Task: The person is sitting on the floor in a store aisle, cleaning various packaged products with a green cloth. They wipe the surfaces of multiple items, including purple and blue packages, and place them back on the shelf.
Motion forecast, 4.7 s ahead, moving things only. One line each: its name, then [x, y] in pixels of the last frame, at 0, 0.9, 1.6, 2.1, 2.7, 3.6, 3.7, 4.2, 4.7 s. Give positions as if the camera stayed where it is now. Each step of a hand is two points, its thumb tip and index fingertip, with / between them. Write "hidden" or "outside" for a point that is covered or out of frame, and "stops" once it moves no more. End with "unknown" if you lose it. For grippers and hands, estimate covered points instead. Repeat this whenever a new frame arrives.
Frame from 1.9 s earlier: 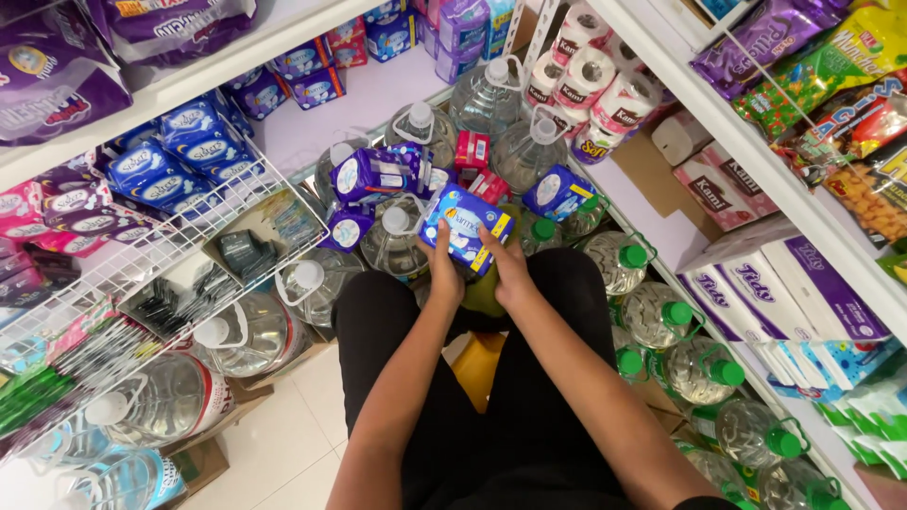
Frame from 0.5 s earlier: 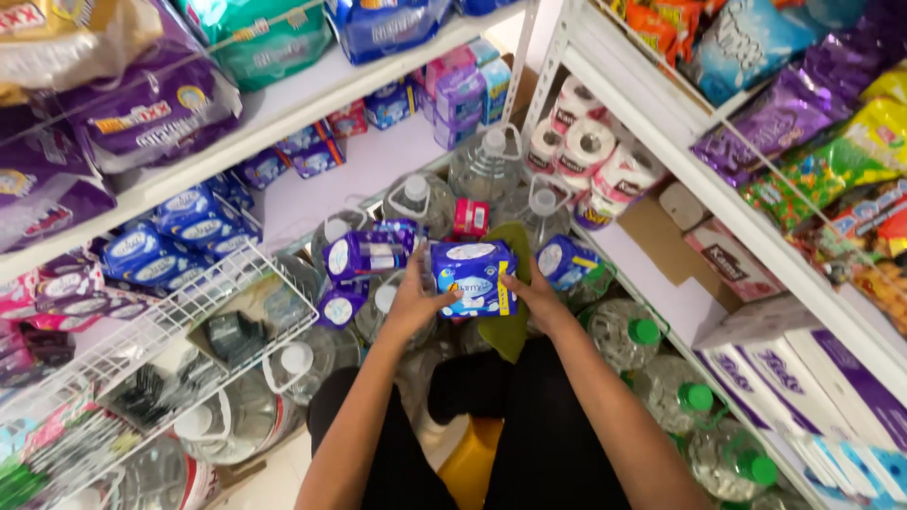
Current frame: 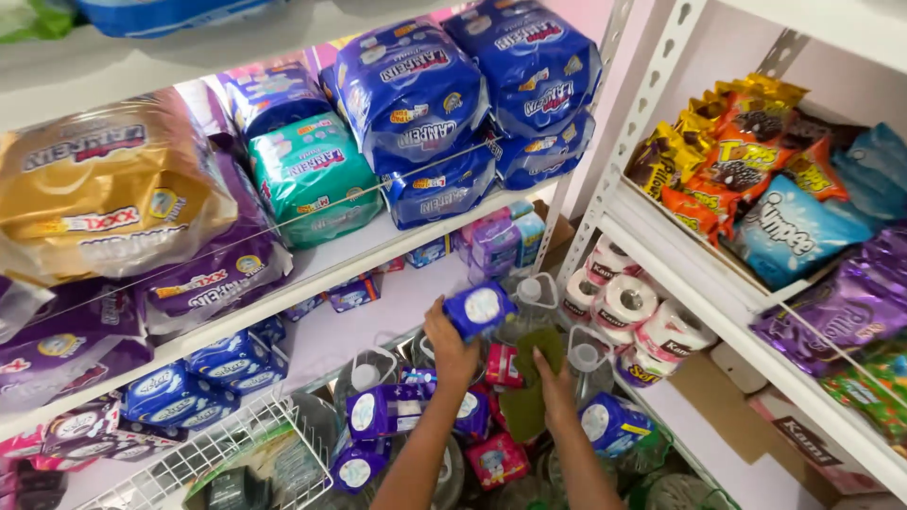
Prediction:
green cleaning cloth: [531, 382] [516, 377] [553, 360] [583, 459] [701, 425] [706, 451] [650, 457] outside outside
blue sanitary pad pack: [479, 309] [451, 287] [457, 281] stops
blue sanitary pad pack: [612, 425] [612, 425] [612, 425] [612, 425] [606, 422] [621, 433] [591, 405] [489, 441] [482, 459]
left hand: [472, 336]/[443, 298] [457, 314]/[418, 283] [552, 389]/[547, 390] [575, 433]/[572, 424] [597, 434]/[579, 407] [636, 436]/[601, 398] [597, 423]/[579, 400] [473, 466]/[454, 442] [453, 490]/[448, 467]
right hand: [537, 355]/[545, 347] [526, 358]/[523, 351] [561, 369]/[577, 361] [605, 452]/[600, 465] [691, 431]/[714, 428] [686, 480]/[705, 480] [622, 508]/[638, 499] outside outside

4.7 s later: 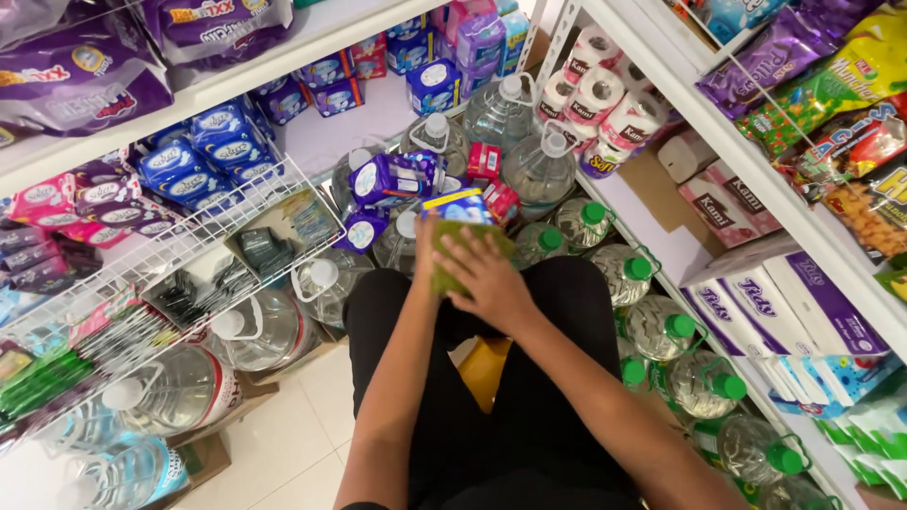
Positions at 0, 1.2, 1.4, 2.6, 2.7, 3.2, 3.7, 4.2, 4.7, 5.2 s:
green cleaning cloth: [465, 255] [491, 234] [479, 232] [513, 252] [508, 266] [547, 263] [519, 280] [527, 239] [511, 124] [479, 89]
blue sanitary pad pack: [459, 214] [468, 257] [456, 257] [468, 256] [465, 257] [509, 278] [495, 257] [476, 216] [469, 106] [433, 58]
left hand: [437, 207]/[433, 206] [460, 233]/[469, 232] [434, 228]/[454, 230] [439, 213]/[465, 212] [430, 214]/[458, 219] [511, 245]/[494, 233] [516, 285]/[478, 215] [477, 229]/[437, 187] [458, 123]/[443, 74] [434, 72]/[402, 41]
right hand: [447, 291]/[433, 254] [487, 210]/[496, 187] [475, 223]/[491, 189] [521, 235]/[505, 229] [514, 246]/[494, 245] [542, 245]/[533, 248] [523, 252]/[502, 262] [518, 222]/[513, 221] [501, 102]/[507, 113] [460, 79]/[479, 76]

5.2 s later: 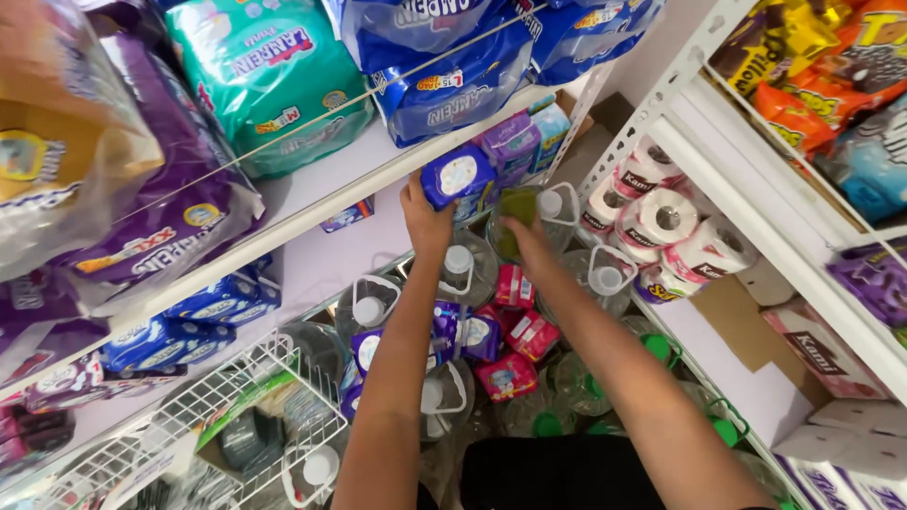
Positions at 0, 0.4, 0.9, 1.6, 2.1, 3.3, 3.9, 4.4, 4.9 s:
green cleaning cloth: [516, 220] [498, 214] [477, 214] [462, 226] [454, 225] [478, 234] [508, 372] [517, 337] [524, 334]
blue sanitary pad pack: [469, 203] [469, 203] [456, 207] [444, 204] [440, 201] [442, 179] stops
blue sanitary pad pack: [458, 176] [456, 168] [450, 182] [439, 177] [437, 180] [439, 155] stops
left hand: [459, 202]/[419, 168] [461, 190]/[414, 164] [448, 214]/[425, 222] [456, 233]/[448, 228] [457, 233]/[443, 224] [450, 213]/[440, 208] [507, 401]/[490, 371] [511, 400]/[491, 375] [507, 388]/[488, 361]
right hand: [493, 212]/[515, 199] [489, 206]/[506, 197] [481, 189]/[474, 197] [472, 234]/[463, 222] [466, 230]/[446, 209] [478, 250]/[480, 216] [503, 396]/[499, 371] [511, 353]/[526, 314] [528, 336]/[538, 322]

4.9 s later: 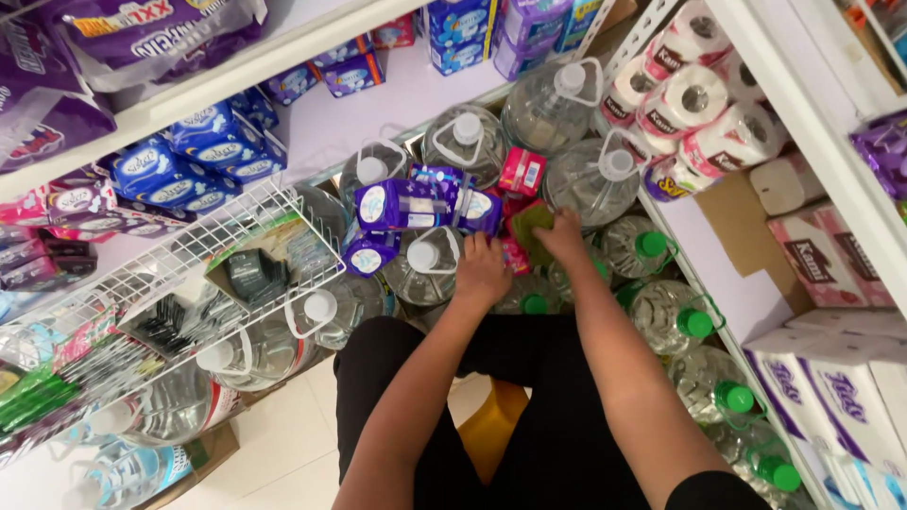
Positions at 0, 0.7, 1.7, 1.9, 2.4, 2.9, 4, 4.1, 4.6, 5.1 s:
green cleaning cloth: [531, 229] [483, 327] [558, 349] [545, 368] [558, 351] [495, 331] [460, 213] [448, 190] [473, 115] [512, 134]
pink sanitary pad pack: [510, 255] [454, 298] [496, 372] [493, 346] [503, 359] [469, 337] [380, 208] [373, 174] [428, 88] [424, 86]
left hand: [509, 270]/[493, 244] [458, 283]/[435, 271] [476, 341]/[478, 302] [463, 308]/[469, 294] [479, 317]/[497, 326] [473, 310]/[447, 302] [390, 253]/[322, 187] [373, 208]/[319, 159] [414, 129]/[394, 75] [424, 132]/[414, 84]
right hand: [536, 231]/[547, 219] [468, 368]/[471, 316] [540, 318]/[544, 294] [542, 353]/[545, 310] [529, 341]/[544, 321] [478, 347]/[486, 301] [423, 215]/[459, 188] [426, 192]/[446, 162] [455, 104]/[476, 90] [518, 106]/[534, 106]

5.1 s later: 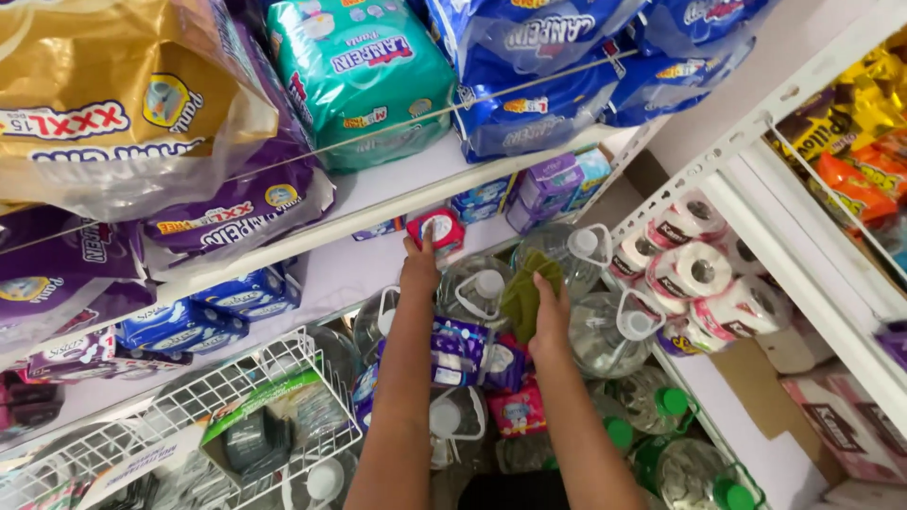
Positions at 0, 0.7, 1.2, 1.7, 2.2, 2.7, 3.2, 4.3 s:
green cleaning cloth: [529, 295] [598, 337] [589, 342] [495, 402] [515, 374] [516, 380] [553, 376] [544, 358]
pink sanitary pad pack: [519, 411] [547, 398] [543, 396] [482, 343] [471, 369] [465, 382] [522, 414] [523, 406]
left hand: [432, 272]/[426, 228] [543, 364]/[541, 348] [536, 382]/[541, 375] [480, 350]/[433, 330] [498, 366]/[447, 328] [361, 350]/[402, 327] [531, 393]/[496, 341] [517, 382]/[517, 335]
right hand: [537, 272]/[548, 268] [618, 314]/[625, 301] [595, 322]/[606, 314] [487, 440]/[470, 398] [497, 413]/[488, 363] [506, 352]/[509, 335] [560, 351]/[533, 322] [540, 341]/[540, 307]

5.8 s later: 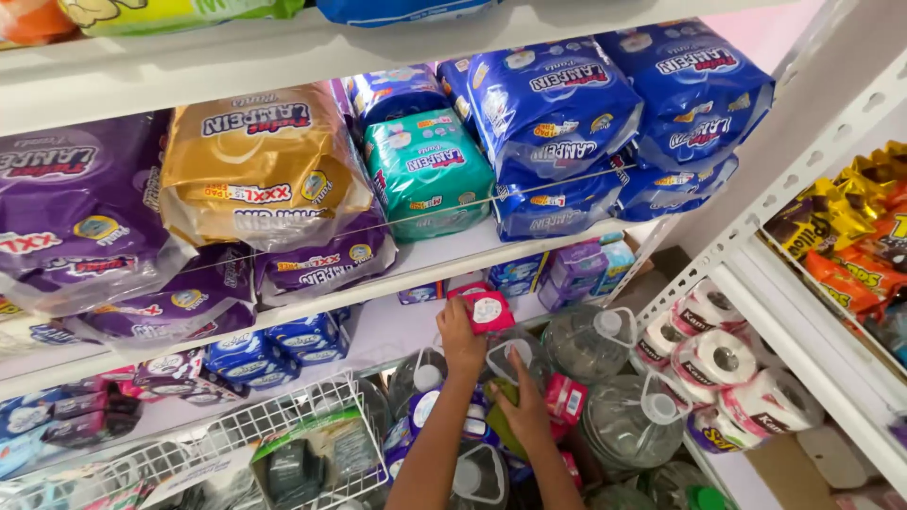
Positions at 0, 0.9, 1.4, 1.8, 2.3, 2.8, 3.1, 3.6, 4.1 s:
green cleaning cloth: [505, 418] [514, 404] [604, 388] [622, 394] [619, 402] [639, 412] [547, 425] outside outside
pink sanitary pad pack: [485, 312] [471, 282] [461, 279] stops
pink sanitary pad pack: [565, 399] [565, 399] [560, 376] [554, 382] [558, 386] [578, 383] [535, 437] outside outside
left hand: [480, 331]/[471, 309] [466, 318]/[454, 295] [557, 402]/[556, 387] [566, 417]/[556, 369] [554, 402]/[568, 385] [564, 418]/[544, 368] [526, 472]/[508, 415] outside/[442, 485] outside/[445, 508]
right hand: [492, 392]/[513, 352] [510, 374]/[531, 349] [603, 374]/[637, 374] [632, 386]/[663, 393] [635, 392]/[662, 403] [659, 395]/[684, 404] [530, 406]/[553, 380] [553, 497]/[573, 473] outside

